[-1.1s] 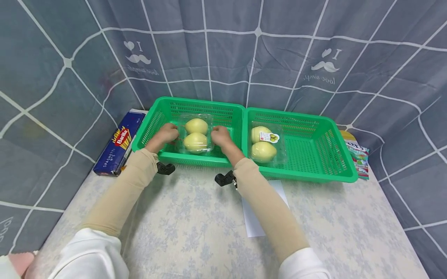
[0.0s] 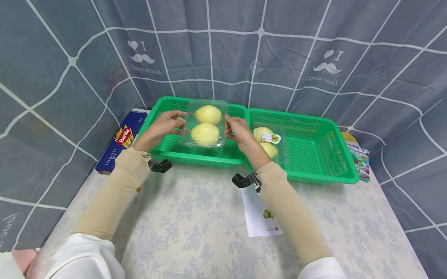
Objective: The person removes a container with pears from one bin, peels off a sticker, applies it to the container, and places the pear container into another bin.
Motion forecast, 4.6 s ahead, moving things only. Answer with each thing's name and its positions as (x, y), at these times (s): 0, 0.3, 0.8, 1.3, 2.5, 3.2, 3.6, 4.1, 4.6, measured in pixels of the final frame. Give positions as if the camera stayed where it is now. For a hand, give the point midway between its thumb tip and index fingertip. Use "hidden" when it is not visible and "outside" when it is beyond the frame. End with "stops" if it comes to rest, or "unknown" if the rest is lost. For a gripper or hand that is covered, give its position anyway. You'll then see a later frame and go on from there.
clear plastic container of pears: (206, 125) (211, 127) (211, 134) (212, 151) (215, 203) (213, 206) (213, 197) (212, 193) (212, 193)
left hand: (184, 117) (188, 116) (188, 122) (187, 140) (191, 194) (192, 197) (189, 187) stops
right hand: (222, 120) (230, 123) (233, 130) (236, 146) (236, 200) (233, 203) (233, 195) (258, 197) (264, 214)

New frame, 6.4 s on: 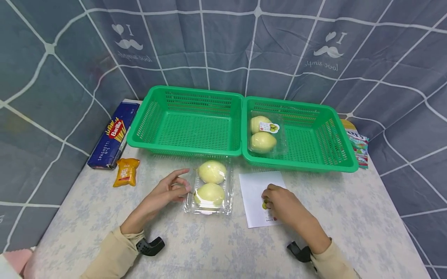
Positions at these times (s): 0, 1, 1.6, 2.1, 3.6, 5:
pear label sticker: (267, 211) (268, 209) (270, 205) (274, 202) (279, 198) (210, 175)
white backing sheet: (258, 199) (258, 199) (259, 195) (262, 190) (264, 199) (264, 199)
left hand: (187, 179) (187, 180) (187, 179) (192, 173) (257, 225) (199, 169)
right hand: (263, 204) (264, 204) (266, 201) (277, 198) (281, 187) (218, 171)

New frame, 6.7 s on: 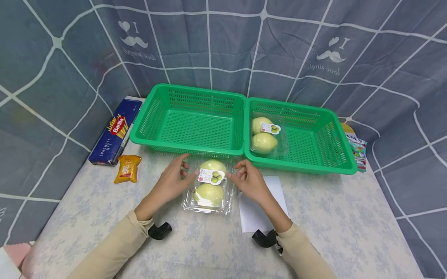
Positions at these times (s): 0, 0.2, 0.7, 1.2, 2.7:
clear plastic container of pears: (210, 186) (210, 186) (212, 191) (250, 206) (311, 140)
pear label sticker: (211, 177) (211, 177) (214, 182) (251, 200) (312, 131)
left hand: (192, 162) (193, 164) (194, 172) (224, 188) (297, 136)
right hand: (228, 172) (226, 171) (230, 190) (276, 208) (327, 137)

